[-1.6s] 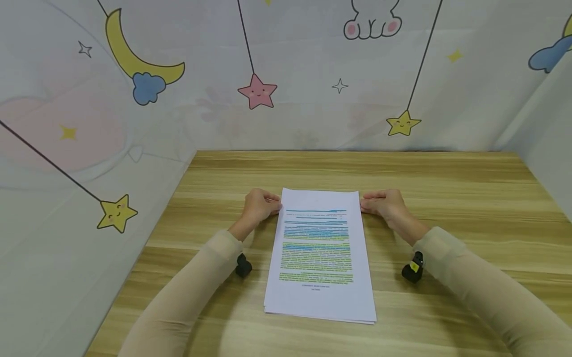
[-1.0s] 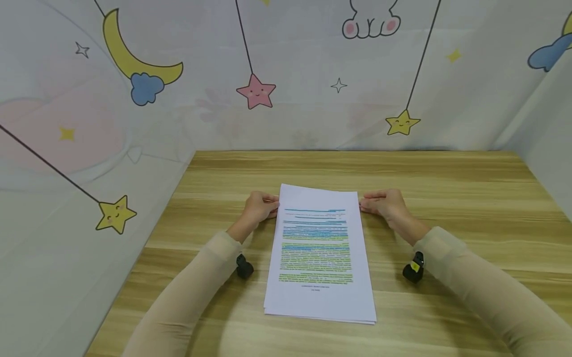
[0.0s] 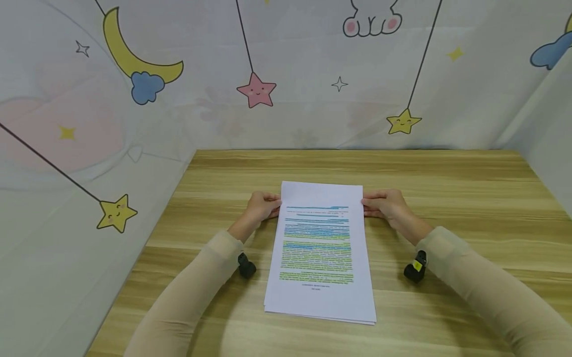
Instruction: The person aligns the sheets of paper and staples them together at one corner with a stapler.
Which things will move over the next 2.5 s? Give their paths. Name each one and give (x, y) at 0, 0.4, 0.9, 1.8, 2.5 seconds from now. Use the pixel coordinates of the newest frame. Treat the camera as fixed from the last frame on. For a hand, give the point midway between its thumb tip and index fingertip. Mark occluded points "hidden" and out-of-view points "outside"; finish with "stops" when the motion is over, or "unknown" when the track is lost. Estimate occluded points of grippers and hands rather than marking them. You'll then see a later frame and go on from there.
stack of highlighted printed paper sheets: (321, 246) (322, 248) (322, 248) (330, 242) (344, 200)
left hand: (277, 201) (281, 200) (281, 199) (284, 192) (291, 152)
right hand: (356, 198) (357, 200) (357, 199) (366, 188) (390, 148)

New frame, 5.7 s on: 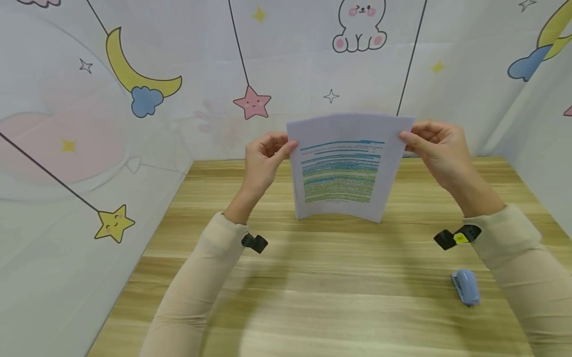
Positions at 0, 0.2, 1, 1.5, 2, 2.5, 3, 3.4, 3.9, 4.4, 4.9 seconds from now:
right hand: (395, 135) (394, 132) (390, 130) (393, 131) (395, 131) (406, 137) (406, 137) (403, 139) stops

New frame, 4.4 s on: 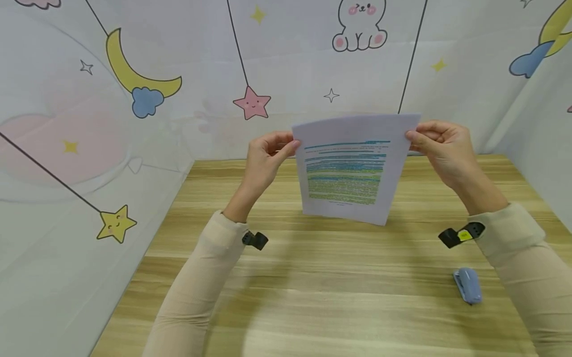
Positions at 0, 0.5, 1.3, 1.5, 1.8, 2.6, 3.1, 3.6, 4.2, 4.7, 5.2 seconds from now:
stack of highlighted printed paper sheets: (349, 173) (349, 172) (347, 172) (347, 175) (347, 174) (345, 172) (346, 173) (345, 174) (345, 180) (349, 204) (352, 228)
left hand: (294, 143) (293, 141) (292, 144) (291, 144) (290, 141) (290, 143) (289, 143) (288, 144) (286, 140) (292, 156) (295, 174)
right hand: (401, 136) (401, 135) (397, 138) (398, 139) (397, 138) (394, 139) (394, 139) (394, 140) (396, 140) (396, 159) (391, 177)

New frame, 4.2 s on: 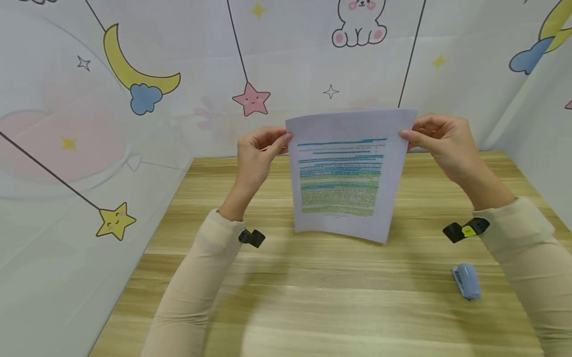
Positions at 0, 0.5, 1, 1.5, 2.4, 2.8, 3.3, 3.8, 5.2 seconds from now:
stack of highlighted printed paper sheets: (345, 177) (348, 201) (351, 225) (352, 233) (354, 248) (353, 256) (353, 260) (351, 261) (356, 269)
left hand: (285, 137) (291, 153) (294, 171) (297, 178) (300, 194) (300, 201) (300, 205) (300, 203) (305, 210)
right hand: (396, 136) (396, 156) (391, 174) (390, 182) (386, 196) (383, 203) (380, 208) (379, 209) (385, 214)

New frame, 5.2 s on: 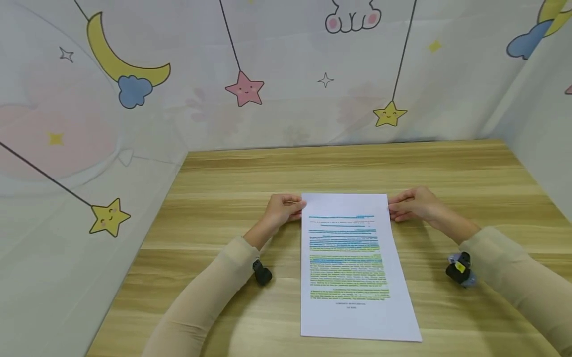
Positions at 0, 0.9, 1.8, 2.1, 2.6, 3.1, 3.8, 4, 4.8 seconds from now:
small light blue stapler: (464, 272) (464, 272) (463, 268) (462, 269) (459, 253) (428, 216) (398, 203) (396, 202) (388, 202)
right hand: (381, 205) (418, 211) (447, 262) (449, 264) (445, 247) (416, 218) (391, 204) (389, 204) (375, 200)

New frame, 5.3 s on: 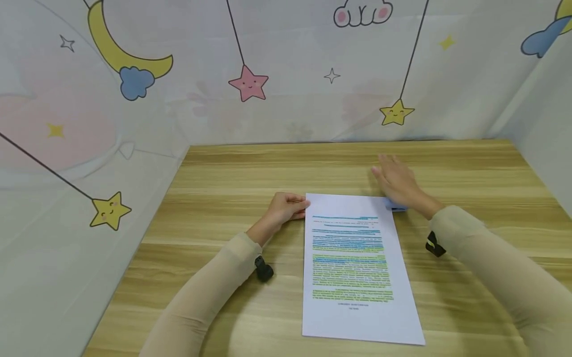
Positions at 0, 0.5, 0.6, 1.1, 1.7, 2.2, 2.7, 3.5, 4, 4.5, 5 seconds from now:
right hand: (370, 160) (364, 166) (363, 168) (361, 170) (362, 168) (361, 171) (361, 171) (359, 172) (359, 172) (362, 167) (364, 190)

